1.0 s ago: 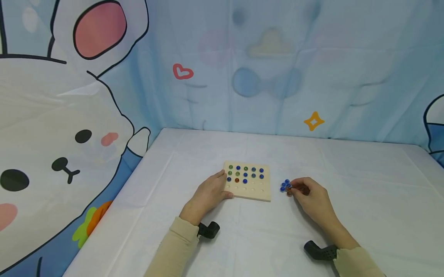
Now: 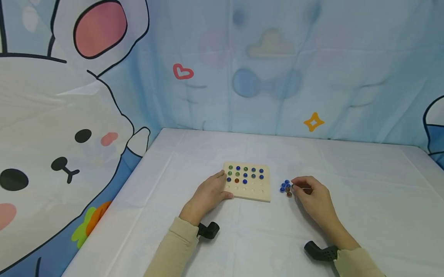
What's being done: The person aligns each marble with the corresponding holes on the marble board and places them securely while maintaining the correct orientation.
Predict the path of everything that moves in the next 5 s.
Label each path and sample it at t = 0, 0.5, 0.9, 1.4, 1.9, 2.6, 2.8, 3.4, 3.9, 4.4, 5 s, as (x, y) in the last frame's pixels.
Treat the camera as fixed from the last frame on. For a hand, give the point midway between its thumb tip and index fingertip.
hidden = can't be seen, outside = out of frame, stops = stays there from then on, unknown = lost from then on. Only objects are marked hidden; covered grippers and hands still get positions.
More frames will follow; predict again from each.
amber glass marble: (292, 187) (292, 185) (291, 184) (289, 184) (286, 182) (273, 181) (268, 181) (260, 183) (255, 183) stops
right hand: (304, 183) (302, 181) (300, 182) (299, 181) (296, 179) (284, 178) (280, 178) (270, 179) (265, 179) stops

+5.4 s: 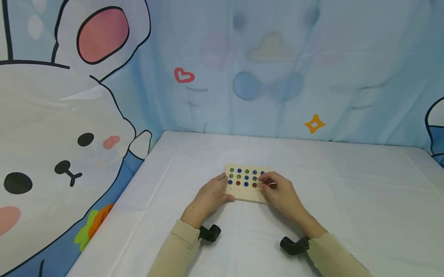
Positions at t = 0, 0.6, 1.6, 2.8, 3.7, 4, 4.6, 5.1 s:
blue glass marble: hidden hidden hidden (290, 188) (290, 188) (290, 187) (291, 182) (284, 182)
right hand: (271, 182) (287, 179) (299, 183) (301, 186) (301, 184) (301, 184) (301, 181) (294, 180)

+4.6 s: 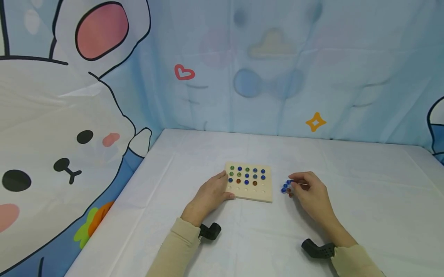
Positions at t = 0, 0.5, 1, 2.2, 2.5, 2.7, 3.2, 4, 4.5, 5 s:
blue glass marble: (291, 181) (284, 180) (276, 180) (264, 183) stops
right hand: (301, 179) (295, 178) (287, 177) (274, 181) (273, 182) (273, 182) (273, 182) (286, 176) (295, 174) (299, 175)

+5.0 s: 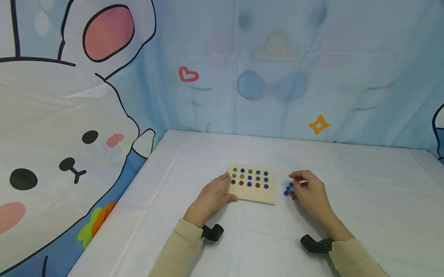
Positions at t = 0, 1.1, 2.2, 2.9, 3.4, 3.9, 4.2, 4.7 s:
blue glass marble: (291, 185) (291, 184) (292, 183) (291, 180) (286, 178) (278, 179) (272, 179) (263, 180)
right hand: (302, 177) (302, 181) (303, 180) (303, 177) (297, 175) (289, 176) (284, 176) (274, 178)

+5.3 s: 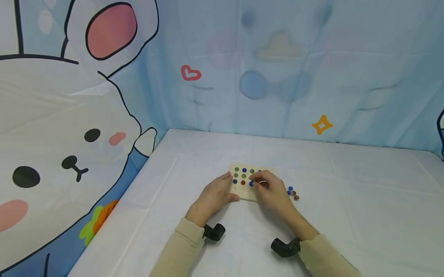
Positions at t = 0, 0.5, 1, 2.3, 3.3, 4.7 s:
blue glass marble: (251, 184) (243, 185) (236, 186) stops
right hand: (263, 179) (254, 183) (247, 183) (246, 185) (260, 181) (295, 180)

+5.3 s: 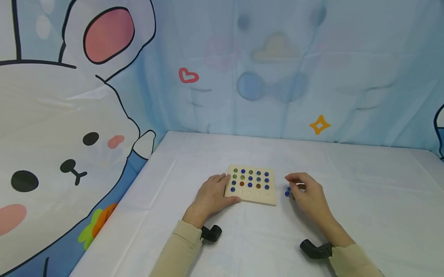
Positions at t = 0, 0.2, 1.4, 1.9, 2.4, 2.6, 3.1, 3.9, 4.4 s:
blue glass marble: (289, 189) (289, 189) (289, 189) (288, 188) (289, 188) (289, 188) (290, 184) (284, 180) (278, 181)
right hand: (298, 179) (300, 179) (299, 185) (299, 185) (299, 183) (300, 182) (301, 180) (295, 178) (289, 179)

